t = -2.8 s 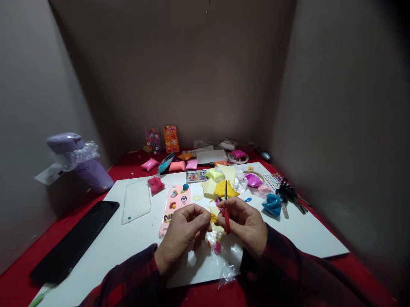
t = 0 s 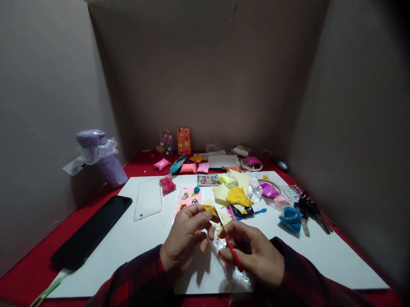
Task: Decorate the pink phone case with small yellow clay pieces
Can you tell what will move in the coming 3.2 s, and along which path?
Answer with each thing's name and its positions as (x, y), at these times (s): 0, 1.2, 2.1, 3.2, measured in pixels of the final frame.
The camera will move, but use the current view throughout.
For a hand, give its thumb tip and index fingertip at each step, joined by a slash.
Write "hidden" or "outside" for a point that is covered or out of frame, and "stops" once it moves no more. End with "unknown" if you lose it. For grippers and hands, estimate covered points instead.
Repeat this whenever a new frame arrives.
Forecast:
left hand: (215, 211)/(216, 217) (213, 209)/(213, 216) (213, 213)/(211, 219) (213, 216)/(210, 222)

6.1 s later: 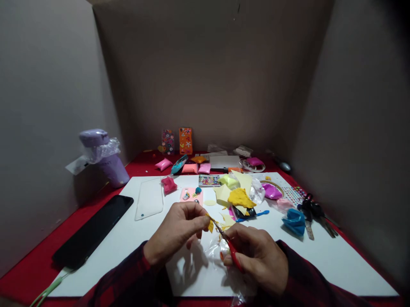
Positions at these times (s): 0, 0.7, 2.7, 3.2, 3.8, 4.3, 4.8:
red-handled scissors: hidden hidden (227, 243) (227, 244) (231, 234) (238, 227) (242, 222)
small yellow clay piece: (210, 224) (211, 227) (211, 229) (210, 230) (214, 229) (224, 239) (229, 231)
left hand: (212, 220)/(210, 224) (213, 221)/(212, 228) (212, 224)/(212, 228) (212, 224)/(211, 229) (215, 225)/(213, 230) (225, 233)/(221, 240) (232, 238)/(226, 246)

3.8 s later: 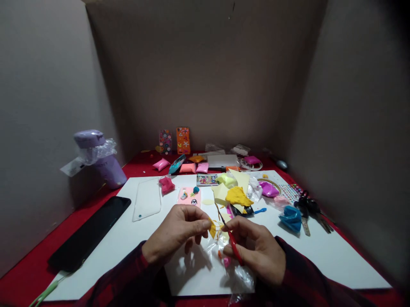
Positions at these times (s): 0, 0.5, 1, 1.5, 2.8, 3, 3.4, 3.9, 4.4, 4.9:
red-handled scissors: (229, 233) (236, 226) (240, 220) (238, 222) (240, 221) stops
small yellow clay piece: (212, 229) (222, 238) (227, 230) (228, 240) (226, 230) (229, 231) (226, 229) stops
left hand: (213, 224)/(211, 229) (223, 232)/(220, 239) (230, 237)/(224, 245) (232, 248)/(225, 250) (220, 219)/(218, 225) (227, 230)/(224, 229) (226, 229)/(221, 231) (229, 230)/(223, 232) (227, 230)/(222, 235) (230, 233)/(225, 237)
right hand: (223, 248)/(225, 236) (226, 241)/(228, 222) (230, 232)/(232, 218) stops

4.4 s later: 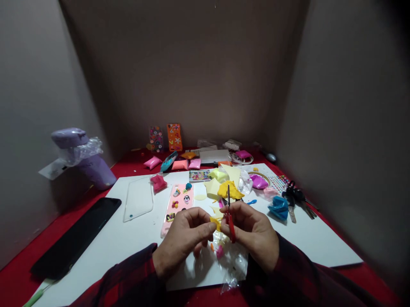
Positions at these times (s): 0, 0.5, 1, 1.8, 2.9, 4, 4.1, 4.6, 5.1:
red-handled scissors: (230, 215) (231, 215) (220, 230) (215, 237) stops
small yellow clay piece: (216, 223) (216, 224) (203, 215) (199, 212) stops
left hand: (217, 224)/(212, 229) (220, 227)/(216, 231) (206, 216)/(202, 222) (202, 210)/(201, 216) stops
right hand: (219, 224)/(221, 213) (220, 224)/(223, 213) (211, 249)/(213, 229) (209, 259)/(210, 240) stops

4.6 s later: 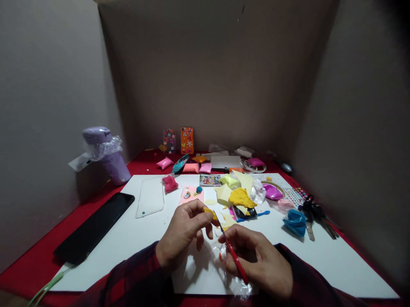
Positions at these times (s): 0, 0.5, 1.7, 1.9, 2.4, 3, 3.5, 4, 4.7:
right hand: (222, 266)/(222, 246) (222, 263)/(223, 246) (223, 265)/(223, 247) (223, 265)/(223, 248) (224, 264)/(225, 248) (223, 264)/(224, 245) (225, 264)/(226, 247) (223, 267)/(225, 247) (223, 257)/(227, 241)

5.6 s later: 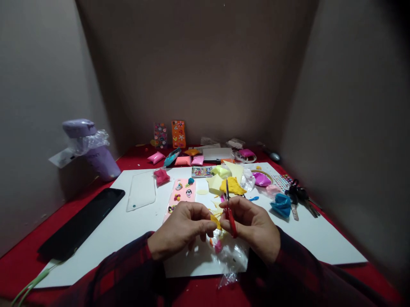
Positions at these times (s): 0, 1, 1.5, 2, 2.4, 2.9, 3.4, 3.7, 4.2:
red-handled scissors: (229, 210) (229, 211) (220, 230) stops
small yellow clay piece: (216, 222) (217, 219) (204, 212) (203, 213) (203, 213) (203, 213) (202, 214) (203, 210) (204, 208)
left hand: (218, 224)/(216, 230) (218, 218)/(215, 222) (206, 210)/(203, 212) (206, 211)/(203, 212) (205, 211)/(203, 212) (205, 210)/(203, 211) (205, 211)/(203, 213) (205, 208)/(202, 211) (205, 206)/(202, 211)
right hand: (219, 221)/(222, 209) (218, 224)/(222, 211) (212, 251)/(215, 231) (213, 251)/(216, 232) (211, 246)/(215, 232) (213, 250)/(216, 232) stops

